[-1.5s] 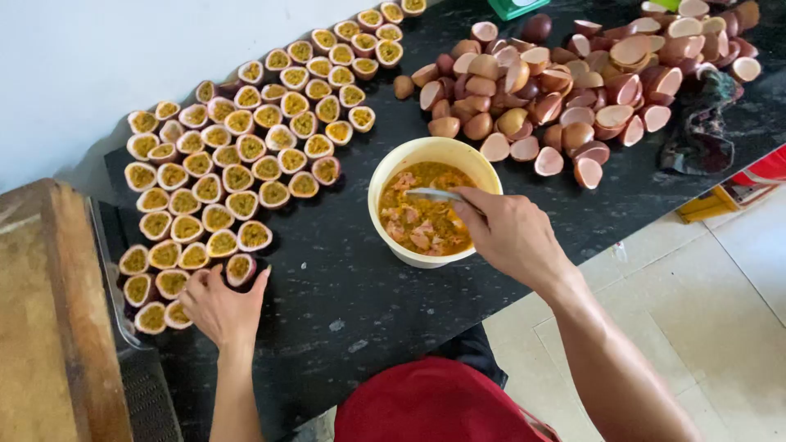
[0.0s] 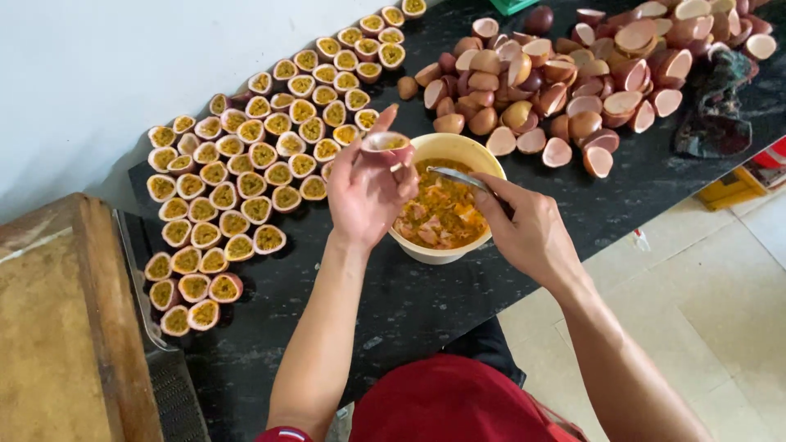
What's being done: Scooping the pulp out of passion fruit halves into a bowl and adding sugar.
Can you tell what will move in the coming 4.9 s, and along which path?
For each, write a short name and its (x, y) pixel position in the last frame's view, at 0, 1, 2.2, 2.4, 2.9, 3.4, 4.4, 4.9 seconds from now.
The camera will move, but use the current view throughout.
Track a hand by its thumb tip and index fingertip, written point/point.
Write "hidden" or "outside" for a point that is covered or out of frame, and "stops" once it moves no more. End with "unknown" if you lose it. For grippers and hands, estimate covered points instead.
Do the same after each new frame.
metal spoon: (457, 177) (438, 174) (464, 181) (466, 180) (456, 144) (457, 162) (454, 161) (453, 152)
passion fruit half: (386, 149) (429, 162) (442, 154) (437, 150) (433, 151) (414, 94) hidden hidden
passion fruit half: (204, 314) (204, 314) (204, 314) (204, 314) (204, 314) (204, 314) (204, 314) (186, 314)
left hand: (359, 141)/(403, 116) (420, 135)/(439, 161) (439, 127)/(447, 147) (431, 125)/(436, 146) (426, 138)/(429, 131) (416, 76)/(407, 67) (226, 198)/(219, 199) (219, 321)/(175, 316)
right hand: (479, 194)/(479, 175) (459, 189)/(446, 163) (486, 192)/(480, 174) (490, 194)/(483, 178) (448, 166)/(434, 177) (461, 178)/(460, 172) (473, 174)/(469, 152) (448, 176)/(453, 150)

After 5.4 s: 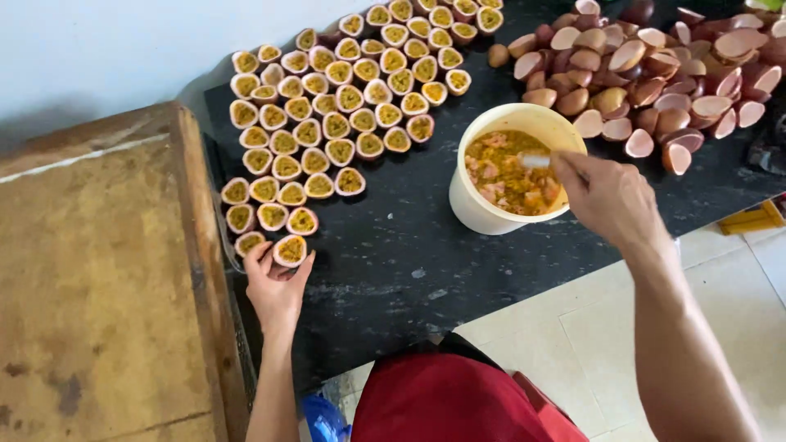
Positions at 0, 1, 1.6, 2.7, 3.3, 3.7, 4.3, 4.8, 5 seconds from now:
metal spoon: (537, 161) (579, 130) (578, 152) (585, 162) (581, 164) (587, 164) (575, 183) (534, 177) (533, 177)
passion fruit half: (290, 252) (535, 132) (552, 145) (570, 129) (594, 128) (567, 86) hidden hidden hidden
passion fruit half: (301, 221) (301, 221) (301, 221) (301, 221) (301, 221) (301, 221) (301, 221) (289, 235) (294, 236)
left hand: (308, 254)/(272, 243) (525, 97)/(543, 127) (549, 121)/(547, 154) (571, 111)/(538, 144) (591, 108)/(568, 136) (585, 74)/(556, 89) (575, 45)/(557, 44) (307, 223)/(267, 212) (315, 241)/(281, 222)
right hand: (557, 166)/(558, 156) (604, 153)/(604, 127) (589, 171)/(581, 144) (612, 177)/(603, 160) (605, 182)/(596, 167) (616, 181)/(607, 170) (600, 198)/(595, 182) (556, 186)/(554, 172) (557, 186)/(558, 172)

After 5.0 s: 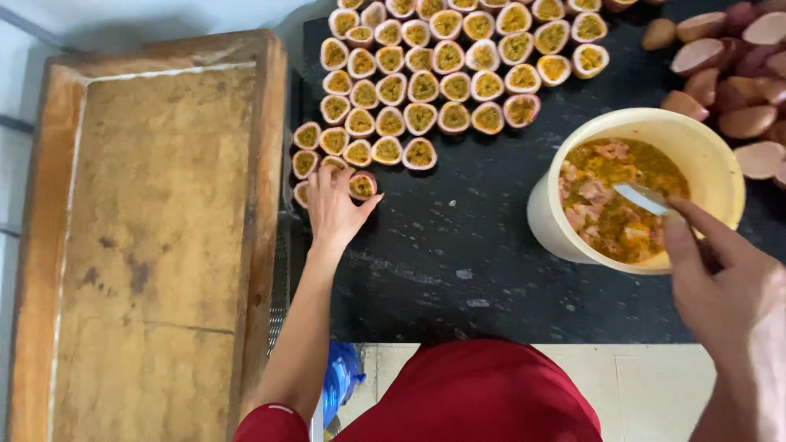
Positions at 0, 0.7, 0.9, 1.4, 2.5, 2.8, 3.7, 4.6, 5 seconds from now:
metal spoon: (645, 200) (715, 190) (737, 181) (740, 164) (710, 187) (712, 197) (759, 219) (729, 210) (723, 218)
passion fruit half: (361, 185) (575, 105) (638, 98) (663, 150) (665, 170) (696, 165) (713, 170) (749, 82) (769, 132)
left hand: (377, 197)/(350, 170) (534, 77)/(602, 83) (594, 48)/(664, 88) (683, 87)/(674, 139) (721, 138)/(657, 182) (734, 150)/(665, 170) (744, 137)/(715, 157) outside/(746, 68) (755, 50)/(733, 50)
right hand: (674, 221)/(683, 202) (748, 221)/(752, 196) (766, 221)/(774, 182) (761, 208)/outside (727, 235)/(738, 182) (736, 222)/(722, 198) (784, 253)/(765, 223) (710, 239)/(699, 227) (706, 246)/(701, 236)

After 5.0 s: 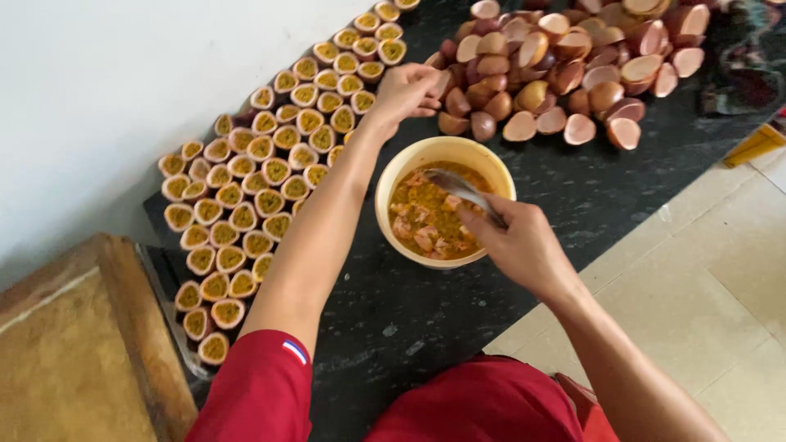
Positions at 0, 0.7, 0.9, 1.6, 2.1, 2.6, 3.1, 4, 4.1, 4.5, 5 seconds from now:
metal spoon: (464, 193) (453, 187) (446, 177) (409, 178) (397, 182) (404, 200) (417, 188) (435, 205) (438, 205) (440, 209) (447, 205)
passion fruit half: (462, 130) (511, 152) stops
passion fruit half: hidden (352, 175) (344, 158) (374, 175) (385, 182) (397, 194) (404, 183) (416, 185) (414, 185) (406, 177) (416, 112)
left hand: (438, 80)/(435, 82) (363, 188)/(341, 167) (357, 175)/(335, 143) (340, 141)/(390, 163) (370, 148)/(391, 184) (398, 162)/(401, 200) (401, 151)/(404, 191) (411, 161)/(423, 175) (407, 162)/(421, 174) (393, 154)/(411, 159) (426, 93)/(418, 110)
right hand: (464, 217)/(467, 209) (458, 211)/(461, 211) (468, 195)/(465, 192) (431, 205)/(433, 165) (423, 202)/(420, 169) (443, 209)/(409, 180) (455, 210)/(426, 171) (457, 210)/(453, 205) (465, 212)/(460, 204) (466, 218)/(461, 200) (474, 218)/(470, 195)

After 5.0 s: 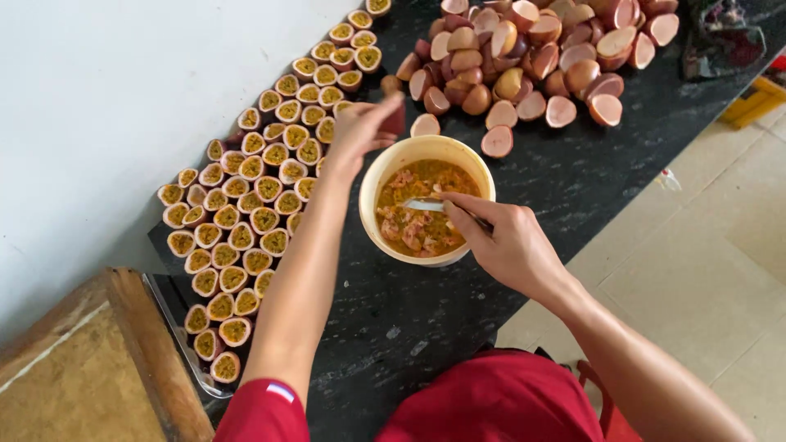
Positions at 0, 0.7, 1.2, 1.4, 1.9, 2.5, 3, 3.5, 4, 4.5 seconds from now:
metal spoon: (426, 205) (424, 208) (419, 201) (418, 202) (382, 184) (384, 196) (405, 206) (406, 193) (433, 208) (433, 214)
passion fruit half: (392, 118) (451, 124) stops
passion fruit half: (314, 216) (314, 216) (317, 191) (295, 187) (361, 179) (384, 195) (392, 187) (390, 186) (379, 142) (445, 140)
left hand: (397, 98)/(394, 116) (343, 221)/(299, 208) (329, 207)/(306, 182) (269, 195)/(305, 172) (337, 151)/(378, 171) (376, 164)/(397, 192) (384, 168)/(397, 196) (386, 163)/(394, 195) (381, 123)/(376, 157) (385, 90)/(387, 99)
right hand: (453, 215)/(448, 193) (449, 212)/(450, 197) (444, 206)/(443, 190) (444, 208)/(442, 191) (414, 201)/(408, 173) (409, 208)/(400, 183) (432, 218)/(410, 191) (427, 199)/(420, 184) (454, 215)/(449, 198) (457, 220)/(452, 200)

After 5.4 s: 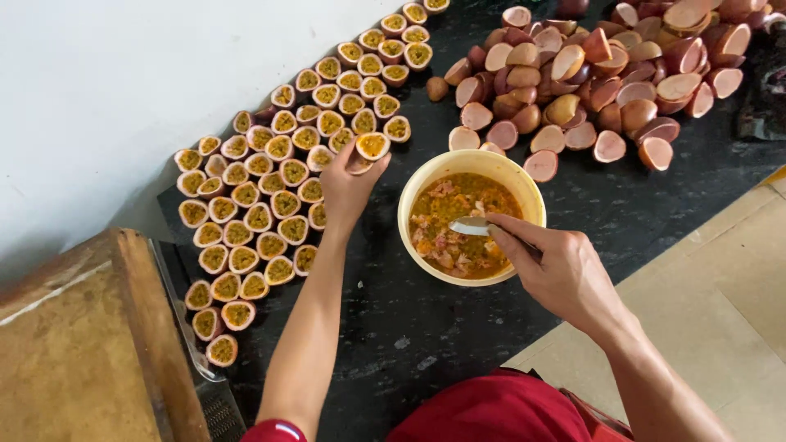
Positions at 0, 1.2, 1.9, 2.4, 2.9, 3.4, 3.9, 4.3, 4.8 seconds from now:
metal spoon: (473, 227) (441, 179) (450, 195) (453, 218) (460, 211) (489, 217) (483, 231) (459, 215) (416, 219)
passion fruit half: (372, 147) (417, 181) (434, 187) (443, 197) (448, 192) (431, 172) (468, 108) hidden hidden
passion fruit half: (221, 350) (221, 350) (221, 350) (221, 350) (221, 350) (221, 350) (221, 350) (221, 350) (205, 350)
left hand: (388, 159)/(368, 137) (400, 144)/(431, 163) (424, 153)/(450, 181) (441, 174)/(437, 197) (444, 173)/(436, 197) (420, 150)/(435, 164) (452, 103)/(454, 118) (319, 194)/(319, 187) (232, 347)/(198, 347)
right hand: (499, 239)/(494, 216) (466, 199)/(463, 171) (478, 212)/(467, 185) (494, 235)/(463, 208) (487, 223)/(475, 205) (516, 227)/(511, 209) (507, 245)/(502, 224) (484, 224)/(484, 204) (437, 224)/(432, 209)

